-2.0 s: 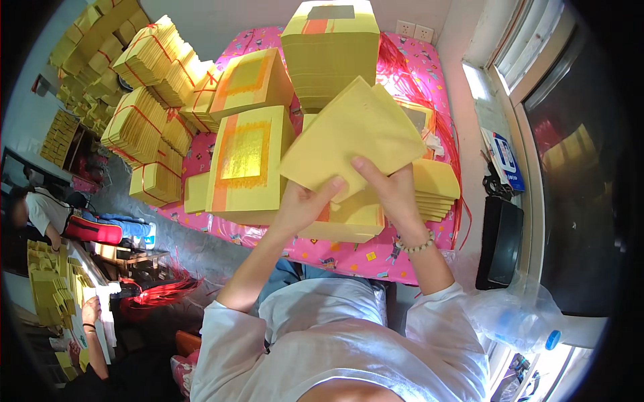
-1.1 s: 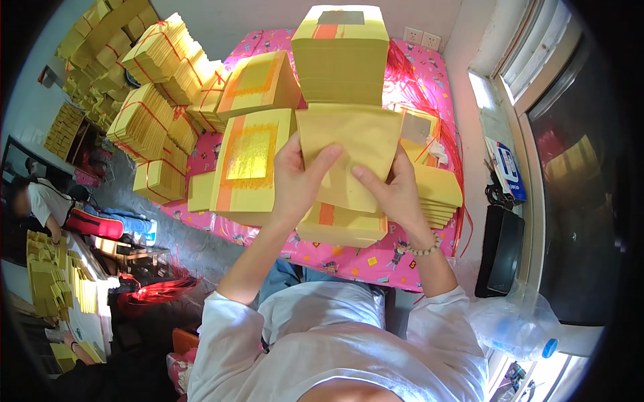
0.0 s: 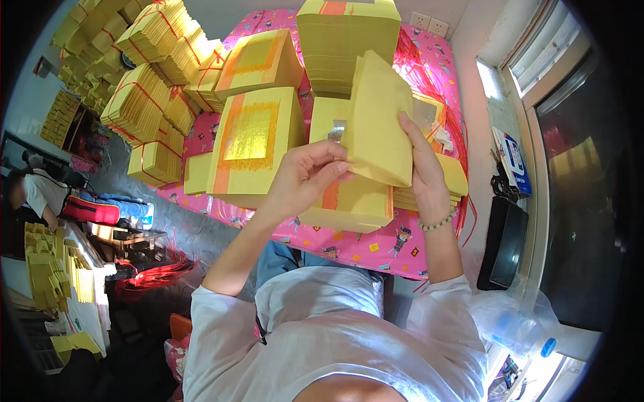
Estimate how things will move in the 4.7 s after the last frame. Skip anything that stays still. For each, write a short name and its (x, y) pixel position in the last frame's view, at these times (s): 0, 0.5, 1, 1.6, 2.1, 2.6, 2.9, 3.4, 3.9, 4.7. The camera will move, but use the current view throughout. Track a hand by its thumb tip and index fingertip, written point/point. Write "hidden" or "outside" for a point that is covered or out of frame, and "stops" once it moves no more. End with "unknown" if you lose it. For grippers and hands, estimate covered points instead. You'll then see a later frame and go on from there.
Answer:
yellow joss paper sheets: (380, 123) (364, 135) (366, 140) (375, 139) (370, 138) (355, 133) (356, 133) (359, 121) stops
left hand: (345, 164)/(349, 160) (351, 131)/(337, 99) (351, 136)/(338, 116) (365, 140)/(355, 116) (355, 139)/(341, 118) (341, 131)/(328, 119) (343, 128)/(326, 119) (352, 102)/(351, 93) (353, 100)/(357, 95) (348, 104)/(341, 88)
right hand: (403, 114)/(384, 110) (373, 151)/(387, 115) (376, 150)/(387, 122) (391, 148)/(395, 125) (405, 133)/(399, 124) (388, 133)/(414, 96) (391, 123)/(398, 108) (383, 129)/(378, 118) (381, 130)/(375, 117) (379, 134)/(375, 123)

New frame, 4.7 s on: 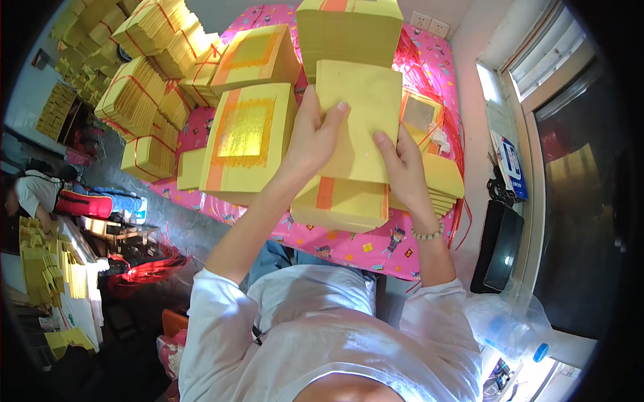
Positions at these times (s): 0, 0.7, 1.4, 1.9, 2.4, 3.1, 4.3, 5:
yellow joss paper sheets: (357, 121) (371, 150) (370, 164) (364, 161) (363, 149) (366, 129) (421, 146) (430, 170)
left hand: (346, 102)/(340, 86) (351, 141)/(341, 117) (351, 147)/(344, 124) (351, 135)/(349, 111) (354, 124)/(350, 105) (349, 107)/(341, 90) (415, 133)/(408, 111) (414, 157)/(412, 139)
right hand: (377, 134)/(373, 122) (396, 142)/(393, 128) (414, 124)/(407, 140) (390, 150)/(380, 148) (388, 154)/(379, 162) (385, 178)/(381, 187) (458, 154)/(453, 152) (452, 185)/(459, 189)

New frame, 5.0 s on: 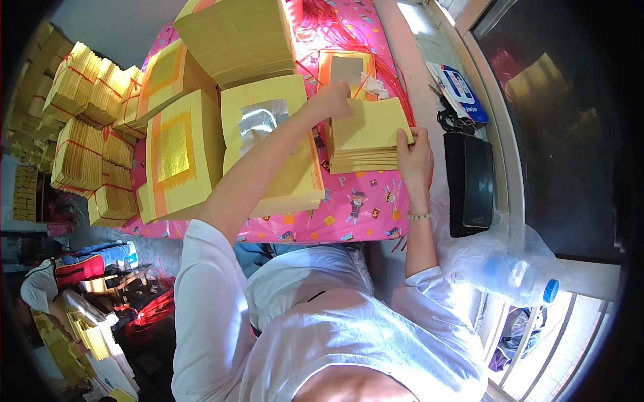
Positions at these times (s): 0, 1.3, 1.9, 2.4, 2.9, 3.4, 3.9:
yellow joss paper sheets: (370, 123) (341, 122) stops
silver-foil yellow joss paper sheets: (267, 129) (267, 129) (259, 140) (258, 141) (254, 134) (258, 141) (260, 140)
left hand: (351, 115)/(345, 97) (273, 206)/(265, 176) (256, 206)/(251, 182) (257, 206)/(252, 182) (272, 195)/(260, 166) (254, 193)/(270, 162) (255, 198)/(276, 156)
right hand: (400, 131)/(410, 132) (347, 138)/(356, 124) (313, 188)/(315, 179) (310, 176)/(313, 175) (304, 163)/(310, 163) (304, 171)/(288, 148) (306, 166)/(290, 150)

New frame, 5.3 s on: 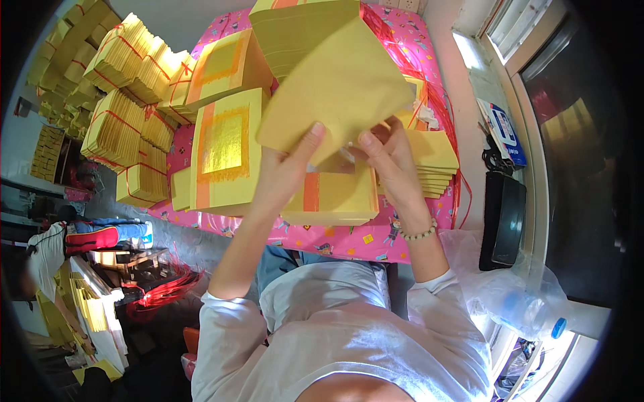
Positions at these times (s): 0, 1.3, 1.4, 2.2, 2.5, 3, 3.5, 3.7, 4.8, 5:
silver-foil yellow joss paper sheets: (337, 95) (366, 126) (366, 127) (362, 130) (362, 127) (371, 136) (365, 145) (364, 148) (374, 135) (377, 131)
left hand: (319, 126)/(315, 113) (352, 136)/(335, 114) (352, 137)/(335, 115) (347, 111)/(352, 101) (350, 111)/(352, 99) (348, 129)/(349, 116) (343, 134)/(344, 117) (341, 137)/(343, 122) (362, 113)/(363, 104) (360, 108)/(364, 97)
right hand: (360, 134)/(374, 109) (372, 141)/(372, 117) (373, 141)/(371, 119) (377, 112)/(378, 100) (377, 112)/(377, 99) (397, 116)/(388, 106) (402, 111)/(390, 109) (404, 113)/(394, 119) (396, 145)/(385, 149) (391, 155)/(382, 158)

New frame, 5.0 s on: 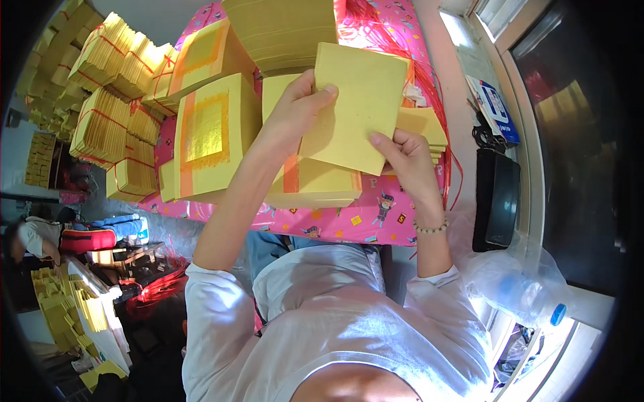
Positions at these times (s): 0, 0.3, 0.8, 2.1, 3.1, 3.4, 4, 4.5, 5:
silver-foil yellow joss paper sheets: (355, 107) (356, 102) (370, 102) (407, 126) (393, 124) stops
left hand: (337, 85)/(342, 74) (337, 82)/(342, 71) (357, 76)/(358, 61) (386, 112)/(388, 100) (300, 119)/(306, 99) (199, 175)/(193, 157) (198, 198)/(191, 180) (189, 194)/(186, 178) (187, 193)/(186, 177)
right hand: (373, 132)/(364, 136) (372, 149)/(365, 154) (400, 117)/(393, 120) (432, 137)/(445, 135) (400, 129)/(411, 114) (351, 123)/(352, 111) (235, 185)/(233, 167) (231, 169)/(238, 162) (228, 167)/(240, 161)

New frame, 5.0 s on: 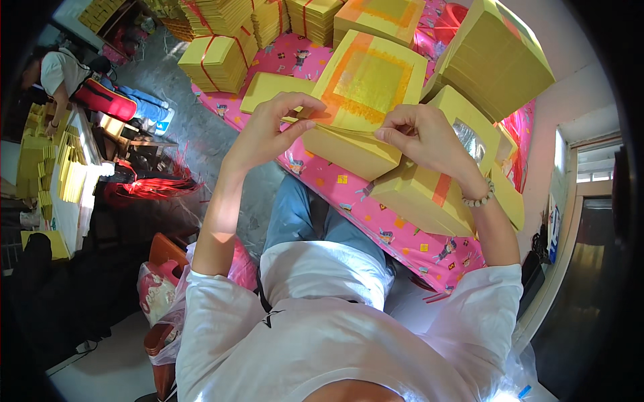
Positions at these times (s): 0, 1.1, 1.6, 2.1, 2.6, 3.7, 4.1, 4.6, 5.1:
gold-foil yellow joss paper sheets: (370, 82) (371, 84) (373, 83) (373, 82) (374, 57) (392, 71) (409, 82) (396, 84) (407, 83)
left hand: (310, 123)/(322, 107) (330, 122)/(326, 116) (334, 130)/(330, 114) (338, 131)/(338, 110) (332, 83)/(340, 70) (381, 86)/(373, 59) (399, 84)/(395, 57) (381, 89)/(376, 57) (406, 71)/(404, 54)
right hand: (383, 134)/(393, 136) (381, 154)/(394, 132) (385, 139)/(399, 132) (391, 138)/(394, 126) (404, 92)/(437, 54) (398, 93)/(399, 64) (416, 103)/(414, 71) (407, 105)/(404, 80) (424, 90)/(417, 74)

